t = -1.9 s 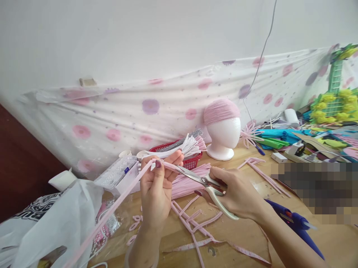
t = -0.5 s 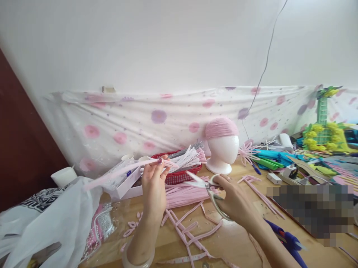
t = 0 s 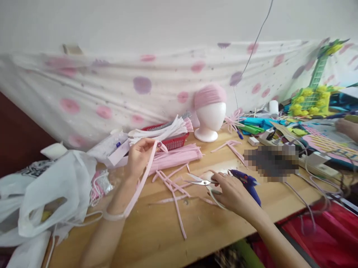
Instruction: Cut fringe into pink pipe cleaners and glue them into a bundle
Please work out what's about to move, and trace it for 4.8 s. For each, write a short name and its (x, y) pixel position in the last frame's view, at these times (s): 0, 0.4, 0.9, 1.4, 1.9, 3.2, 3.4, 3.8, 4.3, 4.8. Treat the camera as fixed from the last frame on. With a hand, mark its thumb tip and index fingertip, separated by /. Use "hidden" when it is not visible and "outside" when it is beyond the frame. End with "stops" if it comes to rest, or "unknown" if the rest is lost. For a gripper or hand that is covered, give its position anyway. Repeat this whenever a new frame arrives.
white-handled scissors: (206, 182) (215, 187) (222, 197) (255, 190) (223, 136) (179, 135) (187, 131) (180, 136) stops
looped pink pipe cleaner: (144, 177) (151, 217) (172, 191) stops
looped pink pipe cleaner: (221, 147) (221, 147) (221, 147) (221, 141) (196, 155) (173, 148) (161, 148) (161, 147) (164, 150) (164, 149)
left hand: (160, 146)/(158, 146) (157, 185)/(163, 189) (212, 153)/(211, 152) (217, 148)/(213, 144) (185, 169)/(181, 175) (172, 136)/(175, 135) (164, 128)/(162, 126) (165, 127)/(165, 132) (169, 129)/(170, 132) (169, 129)/(169, 134)
right hand: (216, 188)/(214, 186) (222, 199)/(221, 194) (230, 208)/(229, 202) (247, 194)/(249, 196) (205, 144)/(210, 145) (175, 146)/(176, 146) (178, 141)/(184, 138) (180, 142)/(185, 141) (180, 142)/(187, 144) (180, 143)/(187, 145)

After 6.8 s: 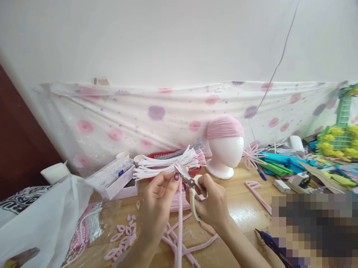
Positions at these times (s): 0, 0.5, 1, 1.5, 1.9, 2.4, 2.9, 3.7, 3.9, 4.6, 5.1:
white-handled scissors: (191, 183) (191, 183) (192, 182) (194, 183) (191, 184) (191, 183) (194, 183) (208, 169) (211, 170) (210, 176) (192, 188)
looped pink pipe cleaner: (180, 219) (179, 220) (180, 219) (185, 219) (171, 220) (178, 219) (177, 219) (159, 214) (164, 224) (137, 183) (101, 193)
left hand: (177, 176)/(178, 181) (178, 175)/(179, 177) (179, 176)/(178, 182) (181, 177)/(181, 184) (179, 176)/(178, 173) (180, 177)/(180, 171) (180, 177)/(181, 172) (177, 175)/(174, 165) (187, 188)/(185, 179) (184, 172)/(182, 172) (158, 165)/(160, 168)
right hand: (191, 188)/(201, 193) (192, 186)/(201, 194) (193, 187)/(202, 192) (194, 187)/(204, 194) (191, 190)/(199, 193) (192, 189)/(201, 194) (193, 186)/(204, 194) (200, 179)/(209, 179) (195, 186)/(207, 180) (194, 182)/(204, 181) (190, 200)/(208, 196)

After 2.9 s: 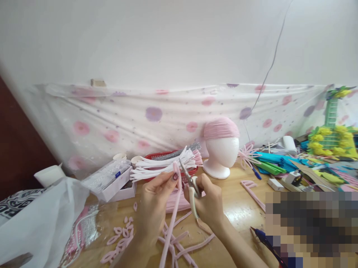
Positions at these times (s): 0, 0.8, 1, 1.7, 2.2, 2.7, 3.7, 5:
white-handled scissors: (191, 183) (205, 169) (207, 170) (206, 175) (189, 188) (190, 188) (192, 188) (193, 187)
looped pink pipe cleaner: (173, 218) (156, 213) (161, 224) (134, 183) (98, 193) (103, 196) (107, 202) (100, 194)
left hand: (177, 176)/(178, 172) (174, 175)/(171, 166) (183, 188)/(182, 179) (181, 172)/(178, 172) (155, 166)/(157, 169) (158, 166)/(160, 169) (161, 167)/(160, 174) (155, 165)/(159, 170)
right hand: (190, 186)/(201, 193) (196, 179)/(205, 179) (191, 185)/(203, 180) (190, 182)/(200, 180) (187, 199)/(204, 195) stops

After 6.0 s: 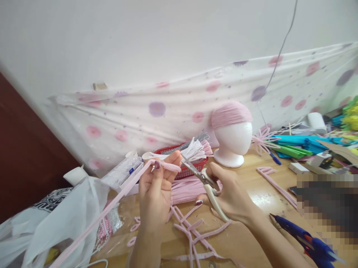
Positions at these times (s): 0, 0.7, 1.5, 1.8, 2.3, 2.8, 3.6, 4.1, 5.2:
white-handled scissors: (204, 179) (201, 185) (200, 182) (200, 182) (201, 178) (201, 178) (214, 178) (202, 186) (203, 188)
looped pink pipe cleaner: (120, 196) (126, 194) (130, 198) (128, 196) (123, 195) (128, 194) (98, 191) (103, 199) (109, 199)
left hand: (162, 161)/(164, 163) (166, 162)/(165, 166) (165, 165)/(165, 169) (164, 166)/(165, 169) (166, 165)/(166, 169) (167, 165)/(167, 170) (148, 162)/(150, 164) (159, 163)/(161, 169) (159, 165)/(161, 169)
right hand: (194, 194)/(217, 187) (193, 196)/(218, 190) (198, 190)/(217, 188) (198, 187)/(218, 188) (199, 185)/(214, 183) (201, 179)/(215, 184) (209, 187)/(228, 188) (194, 201)/(216, 194) (196, 203)/(219, 195)

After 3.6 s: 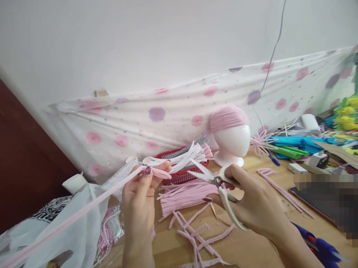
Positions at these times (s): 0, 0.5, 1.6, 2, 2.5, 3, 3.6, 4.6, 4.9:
white-handled scissors: (217, 181) (205, 189) (206, 191) (205, 190) (203, 186) (203, 187) (204, 185) (209, 177) (209, 175)
looped pink pipe cleaner: (103, 197) (109, 204) (115, 204) (116, 204) (119, 208) (121, 208) (113, 210) (101, 197) (107, 195)
left hand: (151, 166)/(153, 168) (163, 167)/(164, 173) (163, 169)/(165, 173) (164, 169)/(165, 173) (167, 169)/(168, 176) (167, 170)/(167, 177) (167, 170)/(167, 178) (164, 166)/(164, 170) (162, 164)/(164, 167)
right hand: (212, 190)/(231, 190) (198, 205)/(219, 196) (200, 206)/(222, 197) (198, 202)/(223, 197) (208, 195)/(221, 194) (205, 188)/(220, 194) (203, 189)/(220, 191) (203, 187)/(222, 185) (203, 191)/(221, 188)

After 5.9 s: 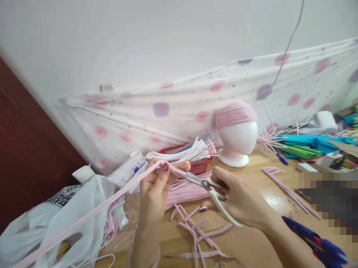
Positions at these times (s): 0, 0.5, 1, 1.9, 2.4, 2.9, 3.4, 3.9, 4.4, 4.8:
white-handled scissors: (205, 185) (206, 186) (206, 185) (210, 177) (206, 180) (207, 179) (205, 180) (205, 177) (206, 177) (212, 175)
looped pink pipe cleaner: (119, 194) (122, 196) (124, 193) (110, 182) (117, 193) (116, 193) (122, 195) (136, 185) (137, 184) (128, 178)
left hand: (168, 163)/(170, 169) (168, 164)/(170, 170) (169, 164)/(170, 167) (168, 159)/(168, 163) (169, 158)/(170, 161) (169, 159)/(171, 162) (167, 161)/(171, 160) (174, 166)/(180, 161) (176, 166)/(181, 160) (173, 164)/(178, 164)
right hand: (204, 198)/(224, 191) (203, 196)/(225, 192) (203, 192)/(226, 190) (203, 191)/(223, 184) (202, 193)/(224, 187) (202, 192)/(224, 187) (199, 192)/(220, 187) (202, 182)/(217, 183) (204, 179)/(219, 184) (201, 184)/(222, 182)

